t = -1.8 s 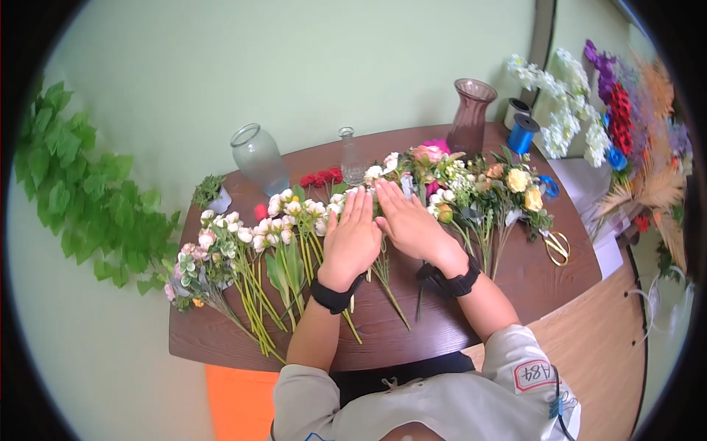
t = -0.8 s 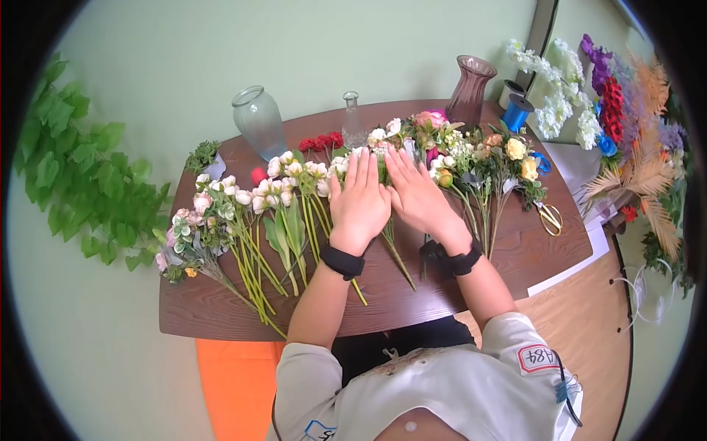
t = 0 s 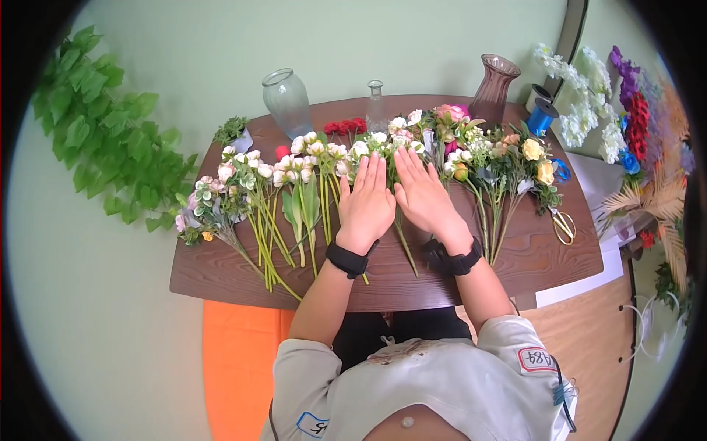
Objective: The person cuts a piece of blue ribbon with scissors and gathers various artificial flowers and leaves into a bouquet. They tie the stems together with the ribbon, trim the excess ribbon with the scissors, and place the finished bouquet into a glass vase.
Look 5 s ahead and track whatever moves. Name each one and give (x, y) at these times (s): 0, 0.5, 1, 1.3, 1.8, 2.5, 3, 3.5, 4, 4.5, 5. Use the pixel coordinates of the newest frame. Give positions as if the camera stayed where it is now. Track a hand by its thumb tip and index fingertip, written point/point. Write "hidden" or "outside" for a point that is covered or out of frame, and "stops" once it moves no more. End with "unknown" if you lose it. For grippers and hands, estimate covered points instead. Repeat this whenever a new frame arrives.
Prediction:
peach and yellow flower bunch: (524, 165) (524, 165) (524, 165) (524, 165) (524, 165) (529, 164) (557, 128) (494, 110) (509, 67) (421, 67) (376, 75)

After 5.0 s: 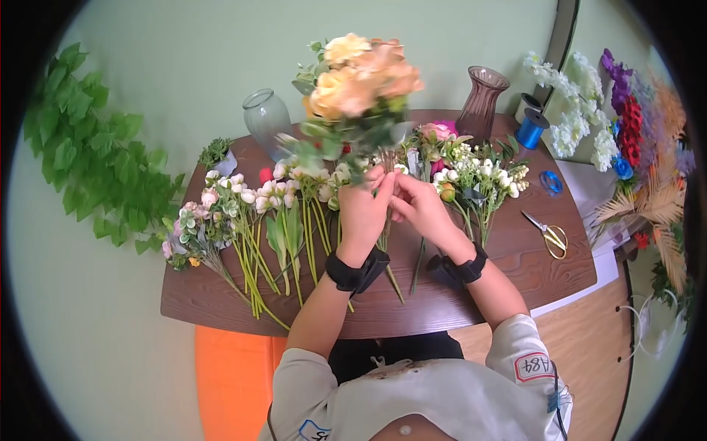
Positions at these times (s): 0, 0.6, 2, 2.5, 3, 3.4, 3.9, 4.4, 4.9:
peach and yellow flower bunch: (356, 97) (359, 101) (367, 101) (418, 79) (439, 87) (402, 86) (389, 90) (398, 88) (429, 81)
lilac and pale pink flower bunch: (196, 229) (196, 229) (196, 229) (196, 229) (196, 229) (192, 231) (189, 231) (159, 202) (165, 120)
left hand: (388, 177)/(389, 171) (391, 173)/(399, 172) (384, 178)/(394, 176) (308, 215)/(306, 209) (227, 265)/(222, 269) (237, 261)/(231, 266) (224, 268)/(218, 279) (188, 254)/(188, 259) (233, 196)/(227, 189)
right hand: (388, 197)/(392, 194) (394, 190)/(397, 190) (384, 202)/(392, 204) (405, 171)/(404, 161) (408, 171)/(409, 162) (402, 178)/(402, 172) (399, 182)/(399, 178) (398, 183)/(403, 182) (401, 182)/(403, 168)

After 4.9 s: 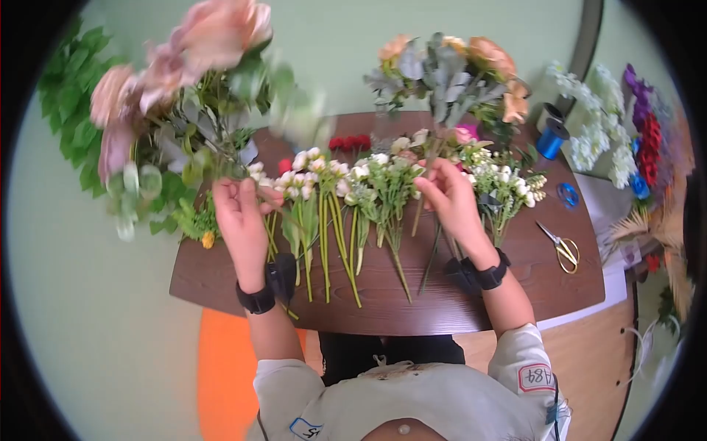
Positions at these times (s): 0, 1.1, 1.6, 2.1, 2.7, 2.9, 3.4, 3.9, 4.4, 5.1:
peach and yellow flower bunch: (451, 83) (456, 76) (448, 86) (436, 77) (450, 123) (464, 136) (453, 111) (440, 113) (454, 147) (477, 77)
lilac and pale pink flower bunch: (188, 105) (403, 136) (403, 161) (401, 155) (436, 210) (457, 224) (471, 195) (459, 194) (492, 216) (468, 146)
left hand: (251, 182)/(246, 175) (399, 186)/(404, 168) (394, 183)/(402, 178) (380, 169)/(389, 172) (390, 199)/(405, 202) (398, 205)/(416, 206) (408, 206)/(428, 200) (415, 203)/(432, 190) (416, 204)/(424, 186) (444, 204)/(445, 191)
right hand: (418, 181)/(421, 168) (434, 183)/(440, 165) (455, 184)/(444, 171) (435, 190)/(433, 170) (442, 217)/(449, 190) (456, 222)/(461, 197) (444, 219)/(446, 197) (439, 217)/(437, 198) (453, 216)/(447, 202) (424, 210)/(427, 183)

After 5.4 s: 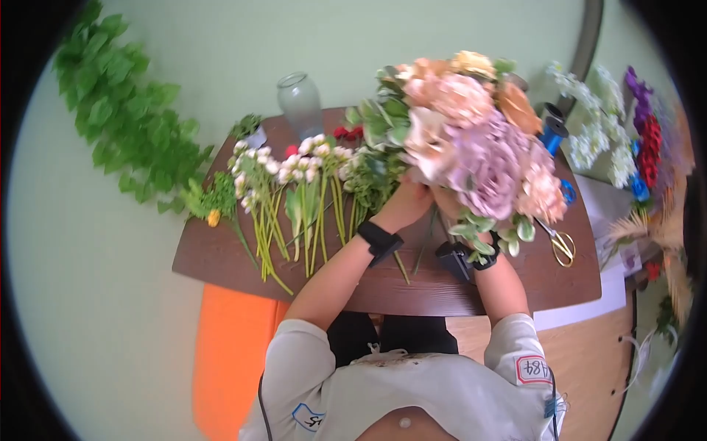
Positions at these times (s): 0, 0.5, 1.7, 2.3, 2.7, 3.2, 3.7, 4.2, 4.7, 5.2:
peach and yellow flower bunch: (481, 79) (487, 65) (601, 99) (602, 96) (590, 91) (558, 67) (492, 69) (468, 90) (464, 91) (473, 75)
lilac and pale pink flower bunch: (475, 154) (530, 146) (638, 178) (639, 170) (632, 163) (607, 134) (516, 138) (487, 168) (483, 167) (484, 147)
white rosebud bunch: (370, 176) (370, 176) (370, 176) (373, 171) (331, 143) (296, 132) (435, 216) (415, 210) (413, 203) (399, 174)
left hand: (436, 190)/(439, 171) (419, 197)/(421, 185) (292, 179)/(291, 180) (390, 216)/(375, 217) (343, 180)/(339, 196) (321, 171)/(320, 167) (420, 200)/(420, 185) (427, 206)/(430, 188) (420, 192)/(422, 174) (413, 178)/(417, 168)
right hand: (426, 190)/(433, 166) (461, 167)/(467, 166) (574, 132)/(570, 161) (572, 131)/(569, 155) (568, 129)/(566, 154) (535, 126)/(536, 150) (472, 144)/(467, 165) (473, 149)/(469, 168) (470, 154)/(466, 173) (465, 161)/(463, 178)

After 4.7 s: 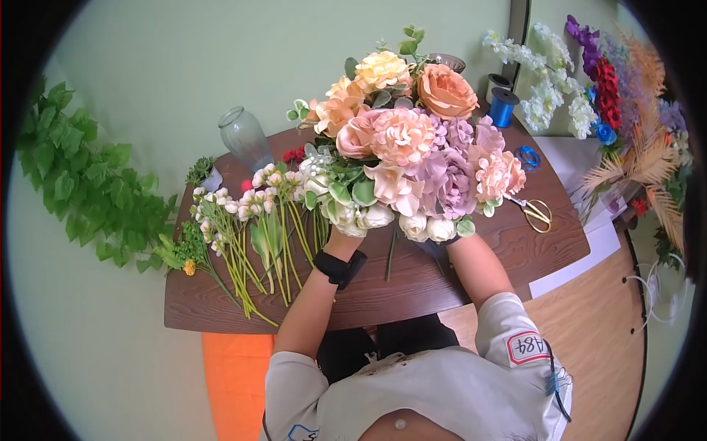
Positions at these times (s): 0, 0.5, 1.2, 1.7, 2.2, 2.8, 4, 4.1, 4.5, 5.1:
peach and yellow flower bunch: (392, 88) (398, 69) (412, 68) (404, 65) (403, 71) (402, 71) (406, 72) (403, 75) (392, 91) (394, 105)
lilac and pale pink flower bunch: (429, 160) (427, 139) (471, 104) (452, 104) (465, 105) (466, 104) (406, 136) (391, 138) (387, 179) (397, 197)
white rosebud bunch: (370, 212) (348, 187) (240, 181) (248, 165) (212, 202) (191, 181) (313, 176) (308, 186) (306, 202) (318, 223)
left hand: (371, 200)/(369, 182) (359, 189)/(361, 178) (286, 187)/(304, 162) (282, 188)/(312, 176) (219, 214)/(235, 234) (232, 213)/(230, 202) (336, 197)/(346, 181) (323, 200)/(340, 185) (330, 211)/(350, 202) (319, 206)/(323, 190)
right hand: (412, 151)/(412, 170) (409, 158)/(412, 175) (399, 125)/(390, 134) (384, 137)/(393, 157) (392, 129)/(389, 139) (392, 129)/(388, 137) (393, 189)/(391, 184) (391, 184)/(388, 179) (405, 186)/(402, 181) (411, 188)/(409, 183)

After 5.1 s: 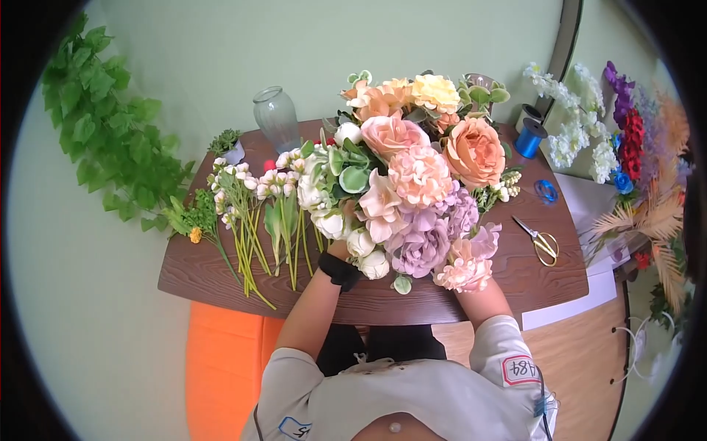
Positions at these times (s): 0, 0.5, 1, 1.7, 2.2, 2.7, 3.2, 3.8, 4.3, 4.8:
peach and yellow flower bunch: (433, 116) (478, 73) (480, 70) (507, 77) (513, 69) (469, 70) (476, 64) (459, 60) (454, 62) (423, 68)
lilac and pale pink flower bunch: (420, 204) (485, 168) (534, 136) (561, 149) (569, 140) (537, 121) (499, 136) (509, 143) (500, 145) (485, 155)
white rosebud bunch: (337, 215) (272, 161) (238, 192) (265, 188) stops
pink and cream flower bunch: (378, 165) (378, 165) (378, 165) (378, 165) (392, 125) (396, 123) (373, 121) (399, 140) (403, 133) (398, 169)
left hand: (340, 199)/(346, 184) (299, 185)/(311, 172) (241, 230)/(233, 224) (408, 210)/(398, 224) (403, 188)/(405, 191) (392, 191)/(395, 179) (379, 193)/(378, 189) (389, 208)/(386, 202) (387, 202)/(385, 185) (375, 206)/(389, 205)
right hand: (434, 198)/(433, 193) (442, 162)/(440, 158) (460, 136)/(457, 151) (480, 129)/(483, 157) (488, 128)/(492, 149) (448, 140)/(449, 154) (419, 157)/(418, 163) (430, 172)/(435, 169) (431, 175)/(433, 171) (432, 180)/(433, 173)

